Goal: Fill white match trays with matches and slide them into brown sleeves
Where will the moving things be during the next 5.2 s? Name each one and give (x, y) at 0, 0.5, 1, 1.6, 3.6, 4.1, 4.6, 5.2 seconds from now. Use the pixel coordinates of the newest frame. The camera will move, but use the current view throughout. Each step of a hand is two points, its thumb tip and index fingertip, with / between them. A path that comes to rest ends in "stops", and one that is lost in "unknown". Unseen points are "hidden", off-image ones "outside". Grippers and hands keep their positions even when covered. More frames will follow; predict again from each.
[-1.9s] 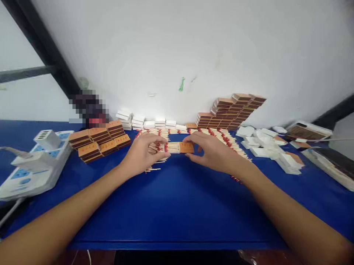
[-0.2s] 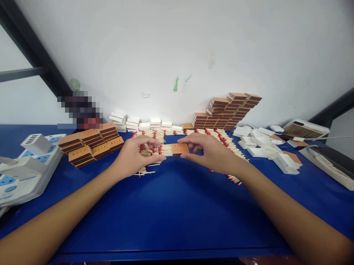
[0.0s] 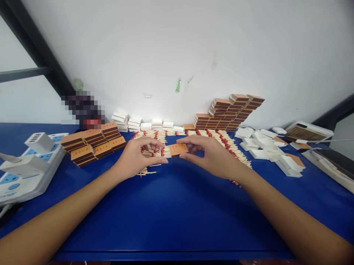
brown matchbox sleeve: (178, 149) (166, 155) (127, 133) (100, 144) (98, 147) stops
white tray filled with matches: (167, 152) (159, 157) hidden hidden hidden hidden hidden hidden
left hand: (169, 161)/(163, 148) (172, 171)/(166, 148) (128, 139)/(125, 129) (106, 150)/(109, 143) unknown
right hand: (181, 155)/(176, 144) (174, 164)/(163, 141) (185, 148)/(177, 127) (187, 146)/(176, 137) (189, 145)/(180, 139) stops

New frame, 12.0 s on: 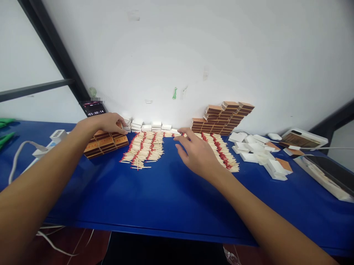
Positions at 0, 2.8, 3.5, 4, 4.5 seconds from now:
left hand: (126, 135)/(124, 129) (121, 136)/(126, 130) (128, 136)/(129, 128) (130, 136)/(130, 128) (129, 122)/(128, 119)

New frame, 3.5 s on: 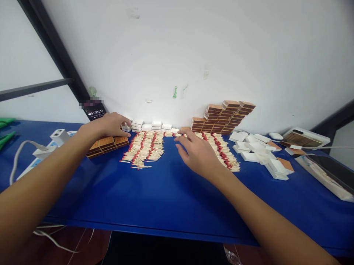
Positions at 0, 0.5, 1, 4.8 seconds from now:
left hand: (128, 136)/(129, 128) (130, 135)/(130, 127) (129, 122)/(128, 118) (130, 131)/(127, 126)

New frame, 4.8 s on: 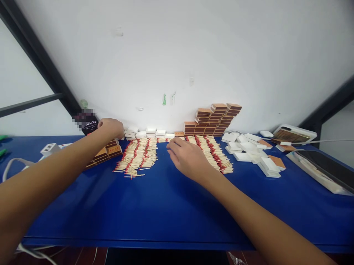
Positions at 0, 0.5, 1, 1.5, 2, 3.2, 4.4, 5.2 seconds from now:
empty white match tray: hidden hidden hidden hidden hidden (168, 196) (165, 187) (165, 187)
right hand: (171, 150)/(169, 150) (171, 150)/(169, 150) (172, 150)/(170, 150) (171, 150)/(170, 151) (165, 151)/(164, 137) (169, 213)/(168, 192) (163, 202)/(165, 186) (163, 202)/(165, 187)

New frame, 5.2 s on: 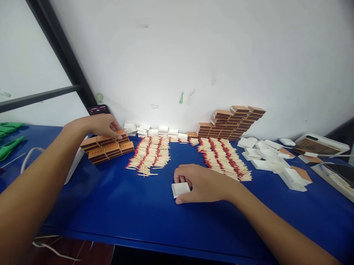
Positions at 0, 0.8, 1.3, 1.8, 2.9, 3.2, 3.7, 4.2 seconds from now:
empty white match tray: (181, 189) (181, 190) (181, 190) (185, 168) (176, 173) (175, 172) (178, 179) (179, 182)
small bunch of red-tipped matches: (194, 141) (194, 141) (194, 141) (194, 141) (192, 142) (191, 143) (187, 154) (188, 157)
left hand: (121, 137)/(119, 131) (138, 146)/(134, 147) (138, 150)/(132, 149) (177, 173)/(175, 165) (173, 180)/(173, 171) (173, 178)/(173, 169) (176, 186)/(174, 176) (176, 189)/(175, 179)
right hand: (179, 205)/(181, 189) (180, 206)/(181, 188) (180, 206)/(180, 188) (184, 175)/(184, 170) (197, 143)/(195, 145) (195, 144)/(195, 146) (190, 153)/(192, 156) (190, 156)/(192, 158)

